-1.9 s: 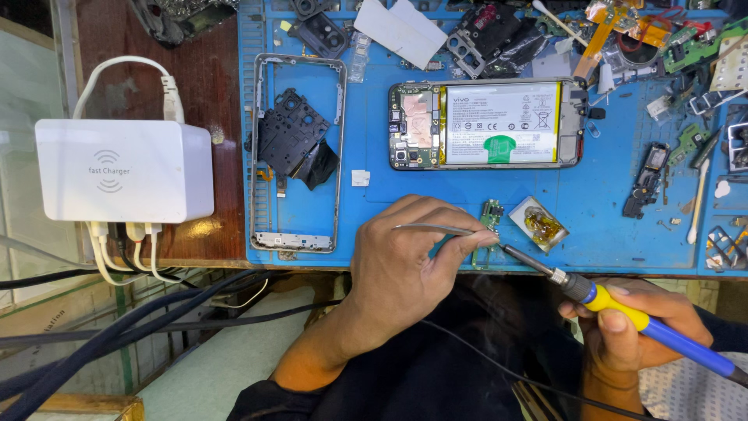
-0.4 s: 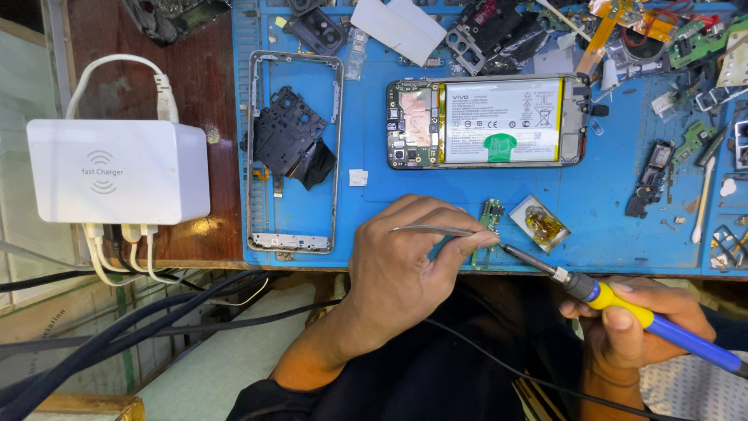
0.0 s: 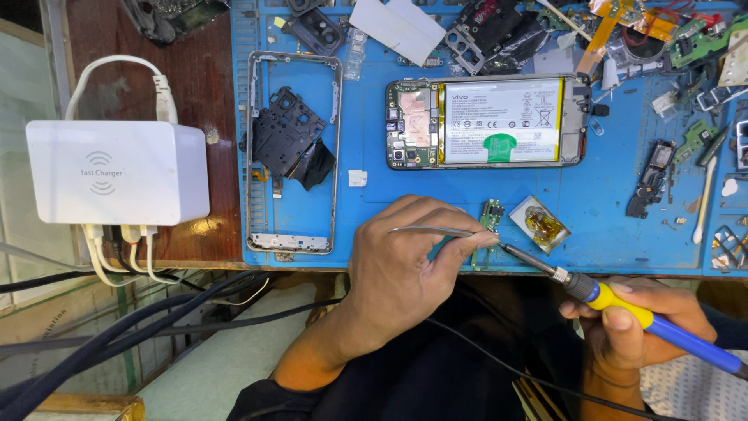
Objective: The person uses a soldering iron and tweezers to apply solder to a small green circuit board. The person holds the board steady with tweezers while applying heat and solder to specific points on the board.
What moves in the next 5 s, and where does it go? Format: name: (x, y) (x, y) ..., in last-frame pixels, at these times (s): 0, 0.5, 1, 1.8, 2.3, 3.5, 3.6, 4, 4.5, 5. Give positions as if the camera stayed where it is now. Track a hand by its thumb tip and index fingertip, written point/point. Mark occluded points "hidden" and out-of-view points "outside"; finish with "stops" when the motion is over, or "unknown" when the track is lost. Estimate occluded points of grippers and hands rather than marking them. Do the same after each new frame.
blue and yellow soldering iron: (610, 299) (638, 304) (668, 312) (628, 306) (632, 305) (605, 305) stops
right hand: (622, 307)/(622, 289) (669, 324)/(659, 305) (695, 331)/(677, 322) (646, 324)/(653, 315) (652, 322)/(658, 316) (619, 311)/(617, 301) (616, 312)/(614, 300) (629, 315)/(626, 306) (625, 309)/(625, 301) (629, 308)/(628, 302)

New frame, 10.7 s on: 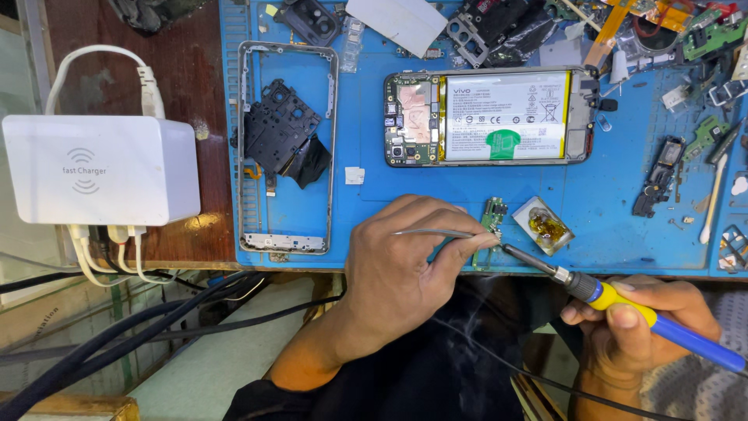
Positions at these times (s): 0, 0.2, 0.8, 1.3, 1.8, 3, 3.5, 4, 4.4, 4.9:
right hand: (630, 303)/(626, 305) (632, 304)/(629, 304) (624, 305)/(623, 299) (626, 306)/(625, 303) (625, 307)/(624, 302) (631, 303)/(632, 302) (646, 307)/(643, 304) (628, 303)/(626, 302) (628, 302)/(624, 305) (638, 304)/(630, 304)

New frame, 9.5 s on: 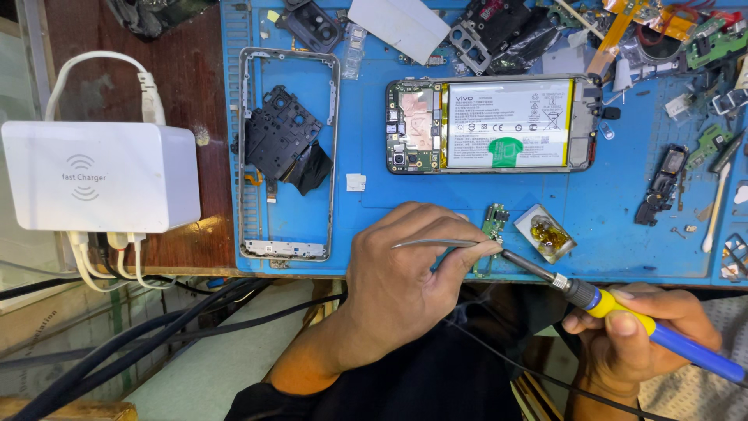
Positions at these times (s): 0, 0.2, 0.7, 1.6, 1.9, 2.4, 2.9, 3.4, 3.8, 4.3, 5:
blue and yellow soldering iron: (609, 305) (611, 305) (610, 306) (611, 307) (617, 309) (612, 308) (615, 310) (611, 306) (617, 311) (611, 309) (625, 313)
right hand: (631, 313)/(630, 313) (637, 314)/(633, 313) (630, 313)/(631, 311) (633, 313)/(634, 310) (640, 317)/(635, 313) (639, 317)/(633, 315) (640, 315)/(636, 313) (637, 313)/(631, 312) (645, 318)/(636, 316) (638, 318)/(632, 316) (650, 322)/(648, 318)

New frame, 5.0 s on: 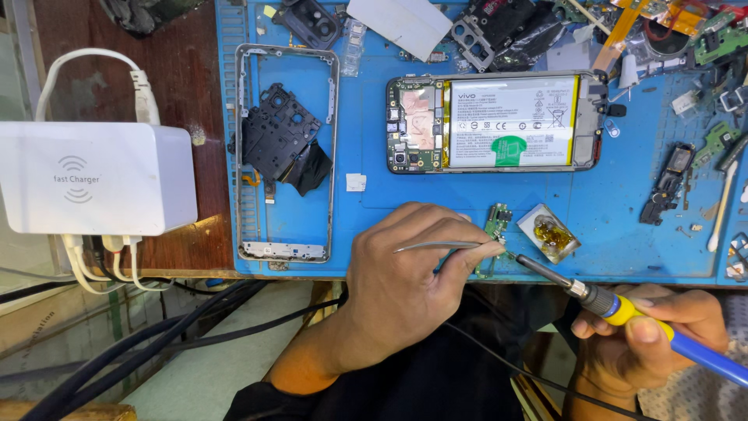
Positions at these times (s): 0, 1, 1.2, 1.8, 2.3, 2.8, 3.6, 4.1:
blue and yellow soldering iron: (626, 311) (645, 321) (647, 321) (610, 312) stops
right hand: (652, 321)/(649, 316) (676, 343)/(661, 328) (671, 342)/(663, 329) (638, 325)/(640, 319) (634, 323)/(634, 314) (636, 321)/(637, 316) stops

